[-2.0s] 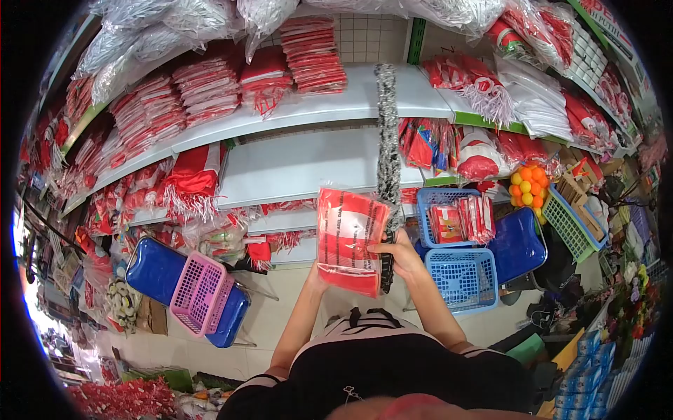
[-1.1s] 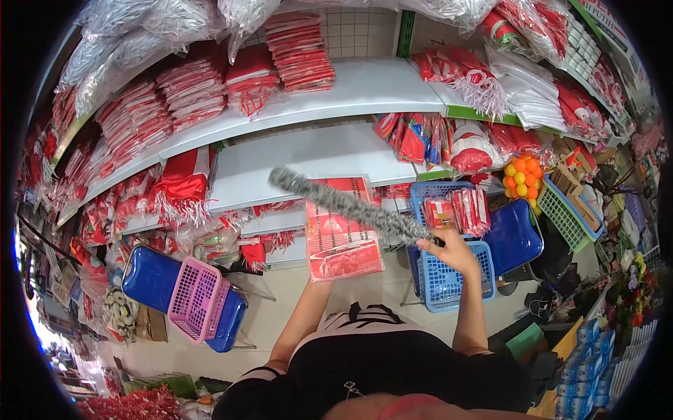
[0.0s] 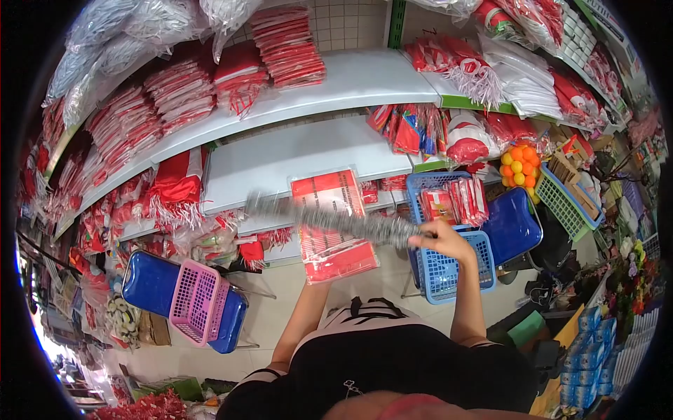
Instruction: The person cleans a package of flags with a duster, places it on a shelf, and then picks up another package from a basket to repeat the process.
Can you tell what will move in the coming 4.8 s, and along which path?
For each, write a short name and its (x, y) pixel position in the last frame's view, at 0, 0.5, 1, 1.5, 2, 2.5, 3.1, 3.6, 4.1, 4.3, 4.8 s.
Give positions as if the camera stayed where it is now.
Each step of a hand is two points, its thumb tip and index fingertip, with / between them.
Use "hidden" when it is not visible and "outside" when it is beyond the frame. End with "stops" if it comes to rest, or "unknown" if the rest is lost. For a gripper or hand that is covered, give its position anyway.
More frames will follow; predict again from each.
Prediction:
grey fluffy duster: (336, 222) (336, 260) (413, 77) stops
red and white flag package: hidden hidden (338, 229) (333, 213) (346, 168) (238, 82) (227, 74) (235, 70) (247, 70) (239, 71) (239, 71)
right hand: (409, 244)/(427, 246) (415, 252)/(424, 249) (424, 104)/(431, 101) (382, 158)/(383, 152) (373, 185)/(378, 151) (259, 88)/(259, 69) (246, 73)/(256, 64) (238, 90)/(252, 72) (268, 105)/(268, 96) (288, 111)/(286, 104) (428, 232)/(427, 231)

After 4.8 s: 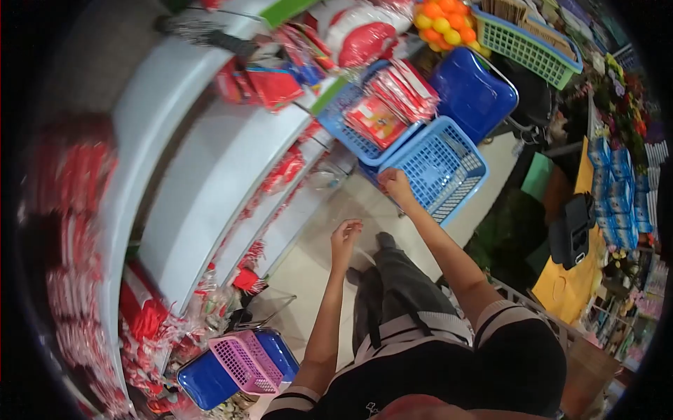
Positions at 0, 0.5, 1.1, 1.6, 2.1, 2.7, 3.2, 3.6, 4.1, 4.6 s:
grey fluffy duster: (213, 37) (213, 37) (213, 37) (213, 37) (213, 37) (198, 210) (214, 259) (208, 258) (181, 264) (220, 237)
red and white flag package with gold eagle: (374, 122) (374, 122) (377, 121) (375, 198) hidden hidden hidden hidden (262, 326) (262, 328)
left hand: (355, 224)/(358, 222) (382, 137)/(376, 140) (382, 133)/(379, 133) (342, 210)/(358, 197) unknown
right hand: (377, 178)/(375, 177) (402, 166)/(399, 161) (412, 163)/(408, 162) (391, 193)/(384, 170) (188, 68)/(202, 38) (313, 260)/(304, 227) (323, 305)/(322, 277) (310, 297)/(317, 273) (265, 362)/(274, 336) (276, 364)/(260, 336)

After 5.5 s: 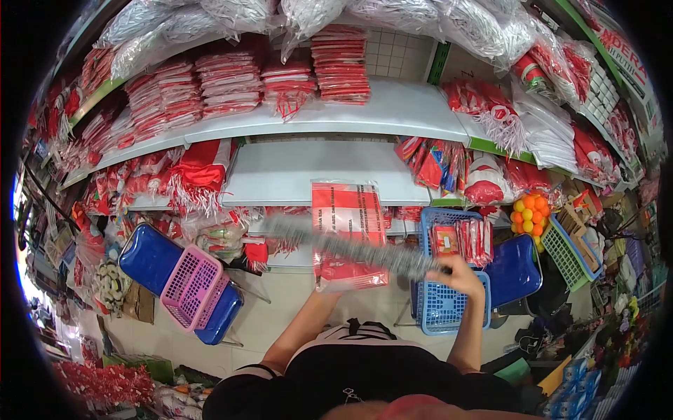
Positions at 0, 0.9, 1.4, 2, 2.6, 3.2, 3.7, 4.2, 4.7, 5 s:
grey fluffy duster: (354, 250) (460, 124) (442, 112) stops
red and white flag package: (288, 76) (288, 76) (288, 76) (288, 76) (290, 103) (361, 139) (395, 101) hidden hidden hidden
red and white flag package with gold eagle: (349, 235) (349, 236) (323, 200) (283, 85) (288, 97) (364, 136) (395, 96) (389, 89) stops
left hand: (328, 242)/(352, 234) (326, 239)/(345, 231) (298, 197)/(316, 187) (273, 88)/(271, 80) (253, 112)/(249, 105) (347, 119)/(343, 108) (401, 109)/(385, 91) (388, 101)/(387, 89) (438, 238)/(440, 238) (442, 254)/(440, 253)
right hand: (428, 278)/(431, 273) (472, 175)/(479, 164) (389, 153)/(394, 146) (296, 76)/(301, 67) (306, 87)/(309, 91) (390, 119)/(383, 114) (404, 86)/(413, 92) (403, 91)/(411, 88) (447, 258)/(446, 259) (449, 267)/(448, 267)

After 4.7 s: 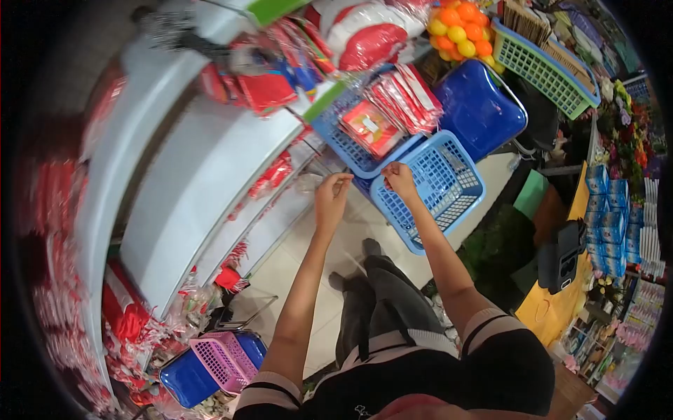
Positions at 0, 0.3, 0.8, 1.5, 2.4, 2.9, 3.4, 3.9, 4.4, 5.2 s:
grey fluffy duster: (187, 38) (187, 38) (187, 38) (187, 38) (156, 23) (258, 351) (192, 306) (205, 329) (270, 378) (169, 336)
red and white flag package with gold eagle: (371, 128) (371, 128) (365, 126) (379, 194) hidden hidden hidden hidden hidden (265, 376)
left hand: (347, 179)/(350, 176) (373, 157)/(370, 156) (372, 146)/(364, 150) (358, 215)/(362, 198) unknown
right hand: (382, 172)/(382, 174) (395, 164)/(393, 165) (405, 184)/(404, 186) (404, 193)/(393, 181) (167, 38)/(189, 18) (360, 370)/(353, 339) (308, 357)/(317, 317) (313, 373)/(324, 337) (336, 386)/(340, 357) (262, 395)/(252, 376)

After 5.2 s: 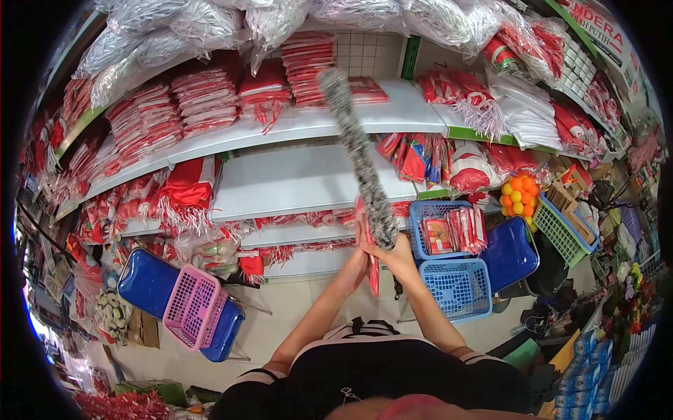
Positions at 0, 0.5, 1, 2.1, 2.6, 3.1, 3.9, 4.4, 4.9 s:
grey fluffy duster: (365, 178) (409, 176) (387, 185) (443, 107) (434, 109) stops
red and white flag package with gold eagle: (367, 247) (344, 238) (348, 222) (355, 207) (377, 132) (364, 82) (360, 73) (360, 73) hidden
small bunch of red flag packages: (308, 41) (308, 41) (308, 41) (308, 41) (308, 41) (308, 41) (309, 40) (348, 38) (374, 79)
left hand: (364, 235)/(363, 224) (335, 235)/(360, 228) (332, 215)/(354, 206) (339, 202)/(358, 196) (364, 134)/(377, 125) (368, 95)/(366, 85) (289, 33)/(287, 31) (335, 31)/(328, 17) (377, 88)/(370, 83)
right hand: (367, 246)/(372, 232) (383, 233)/(388, 229) (429, 254)/(433, 242) (456, 140)/(463, 131) (413, 136)/(408, 129) (380, 90)/(381, 84) (333, 25)/(328, 20) (375, 24)/(374, 18) (389, 79)/(390, 79)

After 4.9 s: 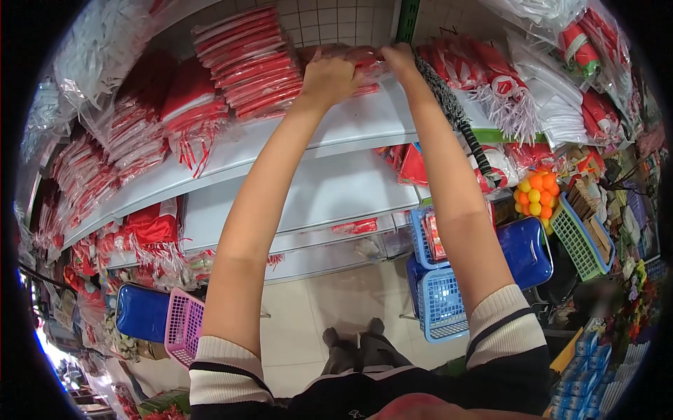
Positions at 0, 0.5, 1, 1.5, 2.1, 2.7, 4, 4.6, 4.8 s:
grey fluffy duster: (452, 108) (452, 108) (452, 108) (452, 108) (452, 108) (452, 108) (452, 108) (452, 108) (440, 87)
small bunch of red flag packages: (354, 59) (338, 60) (335, 61) (340, 64) (341, 70) stops
red and white flag package with gold eagle: (432, 233) (432, 233) (432, 233) (432, 233) (432, 233) (432, 233) (438, 286) (367, 287) (346, 290)
left hand: (360, 76)/(348, 67) (335, 80)/(331, 71) (332, 82)/(329, 80) (341, 90)/(341, 76) (387, 139)/(389, 134) (445, 250)/(442, 251) (432, 273)/(436, 271) (349, 298)/(386, 284) (311, 314)/(348, 295)
right hand: (379, 53)/(379, 53) (361, 61)/(361, 65) (354, 50)/(348, 57) (368, 64)/(361, 63) (420, 130)/(416, 129) (450, 269)/(450, 268) (459, 285)/(460, 273) (494, 175)/(508, 170) (450, 115)/(464, 111)

